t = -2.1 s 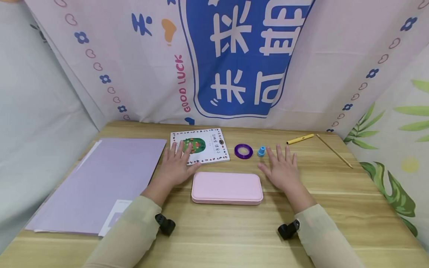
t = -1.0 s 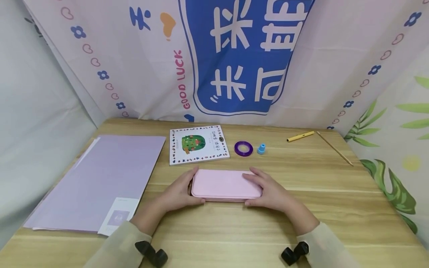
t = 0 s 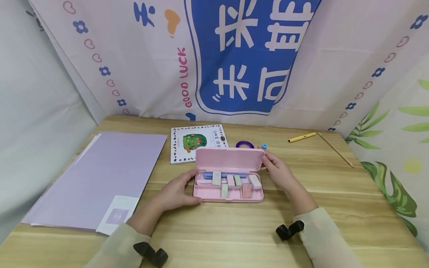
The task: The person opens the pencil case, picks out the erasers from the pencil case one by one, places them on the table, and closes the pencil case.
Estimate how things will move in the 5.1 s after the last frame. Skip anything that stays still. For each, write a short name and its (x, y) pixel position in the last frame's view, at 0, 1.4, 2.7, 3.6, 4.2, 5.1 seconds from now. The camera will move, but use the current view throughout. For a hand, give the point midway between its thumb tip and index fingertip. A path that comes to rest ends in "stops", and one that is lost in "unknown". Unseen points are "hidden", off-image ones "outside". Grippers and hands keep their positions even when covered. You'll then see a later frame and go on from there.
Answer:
white eraser: (255, 182) (255, 181) (258, 179) (331, 171) (339, 177) (339, 177)
right hand: (254, 153) (250, 184) (256, 183) (325, 176) (335, 181) (263, 178)

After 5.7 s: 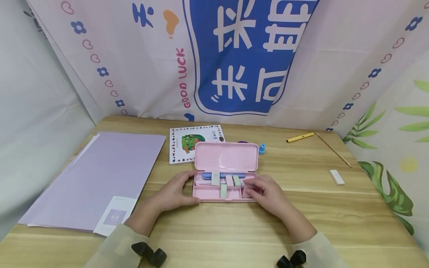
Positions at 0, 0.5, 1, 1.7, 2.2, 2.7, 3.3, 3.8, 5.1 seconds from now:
salmon pink eraser: (246, 191) (251, 192) (286, 176) (324, 175) stops
pale green eraser: (236, 181) (236, 181) (236, 181) (236, 181) (236, 181) (236, 181) (237, 181) (240, 180) (315, 175)
right hand: (240, 187) (249, 188) (283, 179) (321, 178) (317, 173) (256, 176) (233, 183) (238, 183) (311, 179)

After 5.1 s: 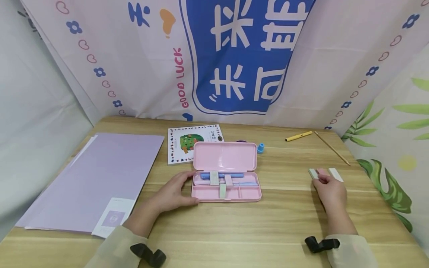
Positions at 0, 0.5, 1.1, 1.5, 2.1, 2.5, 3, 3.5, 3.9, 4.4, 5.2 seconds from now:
light pink eraser: (228, 180) (228, 180) (228, 180) (228, 180) (232, 181) (234, 181) (297, 167) (306, 173) stops
right hand: (310, 178) (276, 172) (224, 185) (223, 184) (229, 183) (231, 182) (290, 169) (301, 175) (301, 174) (247, 176) (217, 187)

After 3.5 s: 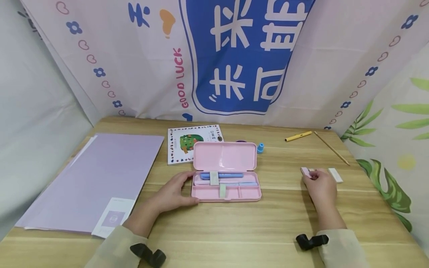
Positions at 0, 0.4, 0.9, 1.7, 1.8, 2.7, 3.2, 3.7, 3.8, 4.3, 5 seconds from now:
pale green eraser: (223, 191) (223, 191) (223, 191) (223, 192) (224, 191) (248, 179) (299, 173) stops
right hand: (301, 175) (301, 174) (247, 176) (217, 187) (218, 188) (246, 181) (294, 175) (292, 177) (292, 176) (253, 172) (210, 180)

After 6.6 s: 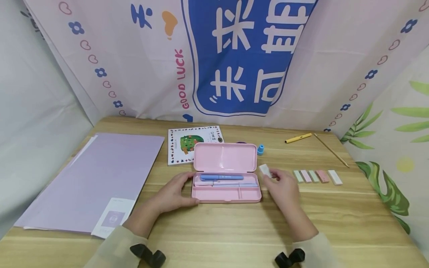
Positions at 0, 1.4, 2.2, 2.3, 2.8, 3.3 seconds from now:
grey-white eraser: (265, 171) (334, 189) (334, 193) stops
right hand: (261, 173) (326, 184) (255, 147) (251, 145) (250, 149) unknown

